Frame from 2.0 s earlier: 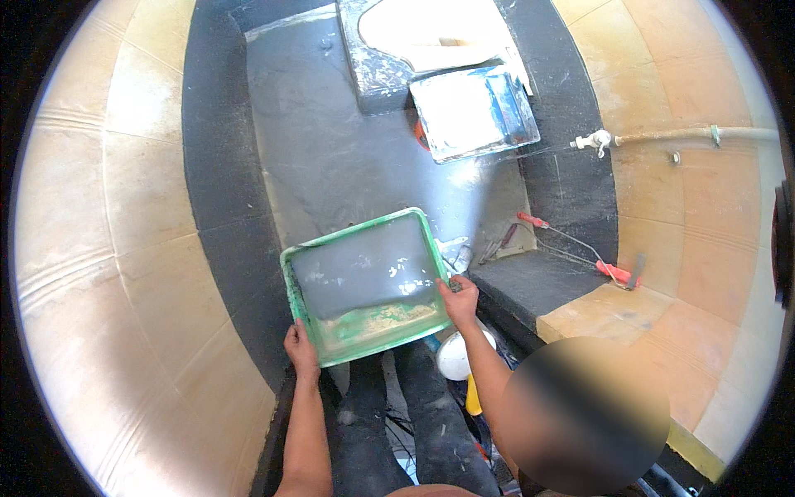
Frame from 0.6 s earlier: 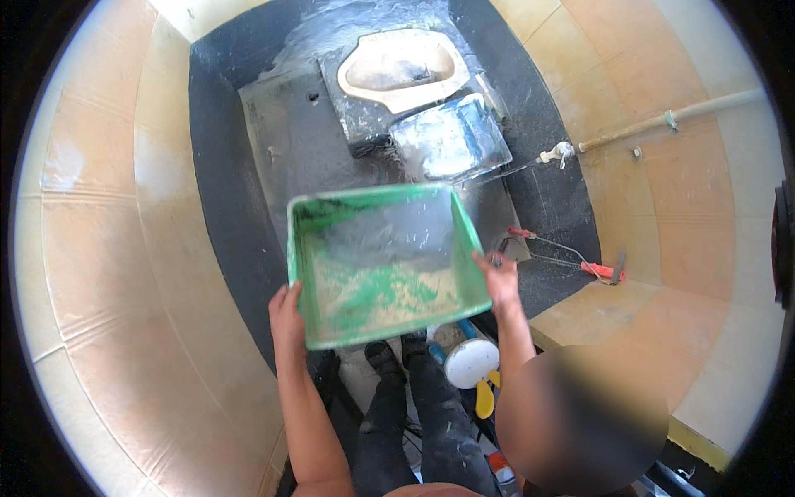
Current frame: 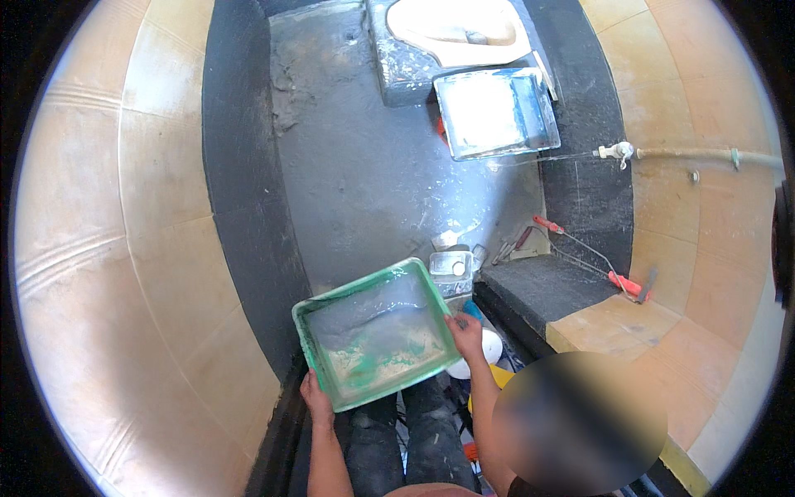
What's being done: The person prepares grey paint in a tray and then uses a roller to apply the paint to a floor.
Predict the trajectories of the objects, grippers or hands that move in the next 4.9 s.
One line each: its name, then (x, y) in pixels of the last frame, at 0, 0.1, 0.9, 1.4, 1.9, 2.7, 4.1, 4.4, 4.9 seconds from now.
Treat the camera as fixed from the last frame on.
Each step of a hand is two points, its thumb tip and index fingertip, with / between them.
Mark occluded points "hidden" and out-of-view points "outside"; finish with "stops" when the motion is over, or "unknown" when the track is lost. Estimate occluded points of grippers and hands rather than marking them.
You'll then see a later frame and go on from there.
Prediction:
green plastic tub: (376, 333) (373, 324) (345, 320) (504, 124) (440, 231) (418, 316) (498, 206) stops
dark steel wool scrubber: (461, 322) (451, 295) (433, 272) hidden hidden (515, 335) (476, 310) (478, 303) (513, 190)
left hand: (310, 368)/(322, 365) (307, 364)/(319, 360) (297, 371)/(308, 365) (375, 7)/(372, 37) (303, 227)/(309, 243) (324, 327)/(320, 318) (466, 220)/(457, 214) (447, 246)/(434, 227) (422, 359)/(418, 349)
right hand: (446, 316)/(454, 319) (433, 294)/(444, 296) (415, 267)/(423, 271) (543, 126)/(542, 139) (500, 221)/(505, 227) (492, 309)/(495, 314) (464, 307)/(464, 308) (467, 299)/(476, 293) (455, 239)/(460, 242)

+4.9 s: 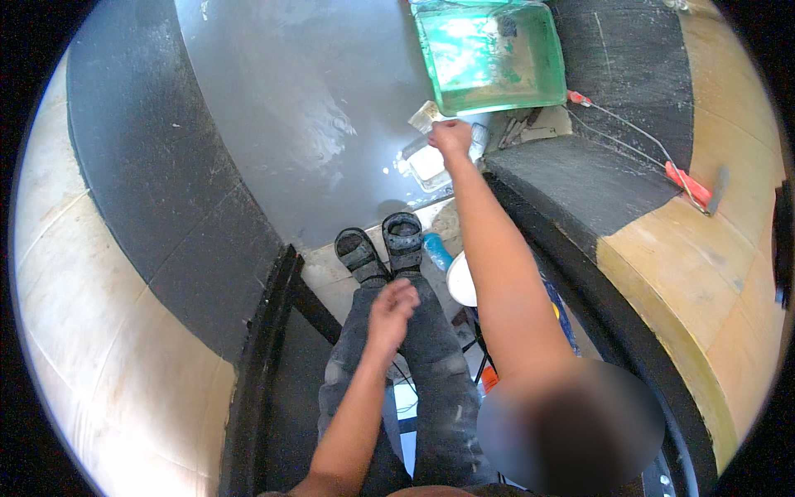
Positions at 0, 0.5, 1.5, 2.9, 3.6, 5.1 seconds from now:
small clear plastic container: (430, 163) (430, 163) (430, 163) (391, 158) (502, 138) (577, 14)
bunch of paintbrushes: (427, 118) (431, 111) (478, 130) (502, 150) (536, 198) (574, 190)
left hand: (411, 296)/(406, 280) (426, 281)/(414, 267) (432, 275)/(424, 265) (367, 173)/(348, 170) (469, 143)/(460, 141) outside
right hand: (438, 119)/(445, 123) (428, 107)/(439, 115) (457, 147)/(480, 148) (474, 164)/(484, 162) (482, 209)/(496, 203) (503, 197)/(519, 190)

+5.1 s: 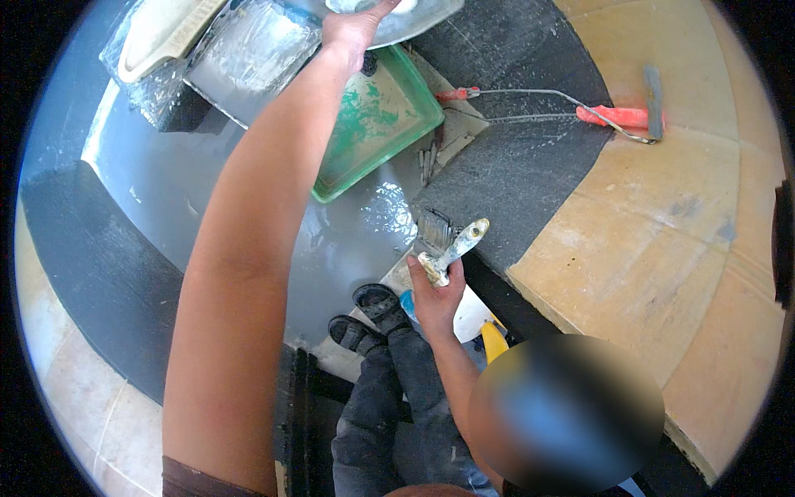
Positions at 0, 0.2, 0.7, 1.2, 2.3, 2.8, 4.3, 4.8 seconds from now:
small clear plastic container: (404, 15) (403, 21) (324, 35) (312, 61) (414, 173) stops
bunch of paintbrushes: (445, 246) (444, 246) (436, 249) (429, 250) (415, 197) (459, 158) (452, 149) (452, 149)
left hand: outside/(360, 8) (398, 15)/(372, 4) (289, 23)/(260, 8) (269, 79)/(268, 44) (337, 261)/(328, 256) (347, 305)/(347, 302) (328, 344)/(334, 341) (326, 360)/(327, 354)
right hand: (413, 261)/(430, 243) (411, 260)/(427, 243) (406, 263)/(422, 248) (400, 265)/(413, 250) (408, 186)/(424, 184) (446, 152)/(471, 156) (481, 126)/(491, 122) (526, 81)/(524, 97)

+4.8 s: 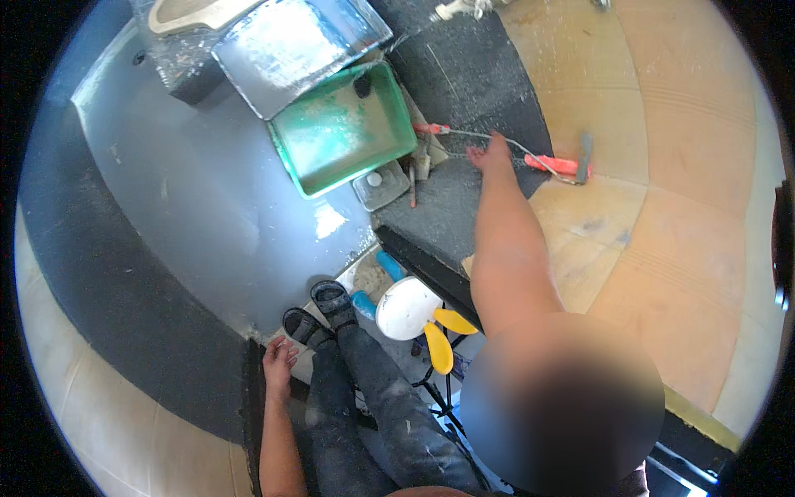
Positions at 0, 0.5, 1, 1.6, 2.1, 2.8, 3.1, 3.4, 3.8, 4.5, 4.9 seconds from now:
blue paint-stained roller tray: (302, 47) (302, 47) (299, 44) (180, 74) (145, 174) (224, 207) (241, 151) (302, 83) (304, 52) (296, 72) (284, 59)
long paint roller with red handle: (509, 140) (510, 133) (464, 172) (474, 220) (349, 200) (379, 301) (410, 309) (408, 301) (394, 283) (380, 278) (372, 279)
left hand: (284, 344)/(283, 340) (264, 300)/(266, 300) (256, 90)/(257, 103) (204, 156)/(207, 150) (200, 279)/(206, 276) (197, 290)/(215, 296) (205, 229)/(219, 239) (252, 141)/(261, 153) (266, 112)/(274, 119) (271, 130)/(266, 133) (240, 119)/(231, 115)
right hand: (486, 130)/(481, 141) (522, 124)/(511, 122) (485, 150)/(466, 153) (474, 196)/(452, 198) (333, 241)/(336, 255) (378, 366)/(381, 366) (392, 383)/(392, 384) (399, 381)/(394, 375) (386, 381)/(381, 375) (378, 374)/(373, 367) (373, 375)/(367, 368)

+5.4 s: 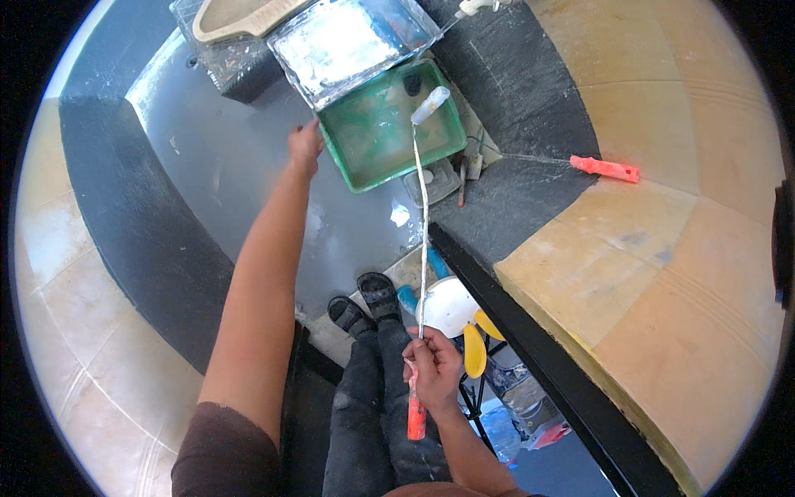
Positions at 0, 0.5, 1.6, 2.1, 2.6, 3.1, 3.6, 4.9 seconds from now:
long paint roller with red handle: (425, 255) (448, 268) (460, 275) (365, 150) (287, 94) (310, 117) (287, 106) (273, 99)
white plastic water tap: (478, 4) outside outside (489, 0) stops
left hand: (317, 116)/(303, 121) (533, 10)/outside (501, 8)/outside (279, 254)/(272, 246) (297, 338)/(308, 330) (243, 188)/(250, 185) (233, 151)/(234, 151) (319, 384)/(317, 382)
right hand: (416, 343)/(410, 333) (433, 351)/(427, 342) (435, 367)/(430, 357) (360, 166)/(366, 169) (283, 84)/(288, 85) (289, 135)/(301, 133) (354, 237)/(360, 239) (478, 15)/(511, 3)

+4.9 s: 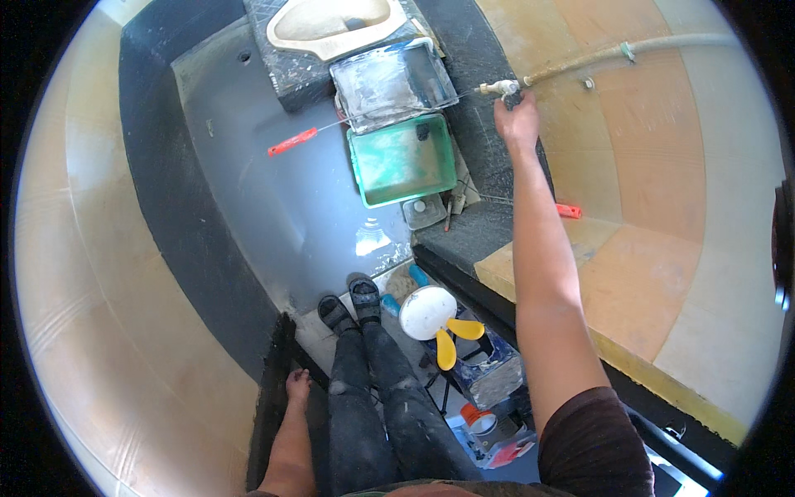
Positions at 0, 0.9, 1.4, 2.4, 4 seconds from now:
blue paint-stained roller tray: (393, 84) (393, 84) (404, 87) (400, 93) (417, 87)
left hand: (308, 369)/(304, 368) (389, 324)/(384, 319) (397, 310)/(393, 304) (392, 303)/(392, 302) (370, 299)/(372, 297)
right hand: (498, 104)/(519, 98) (377, 137)/(376, 142) (379, 113)/(381, 111) (358, 98)/(353, 98) (405, 119)/(409, 120)

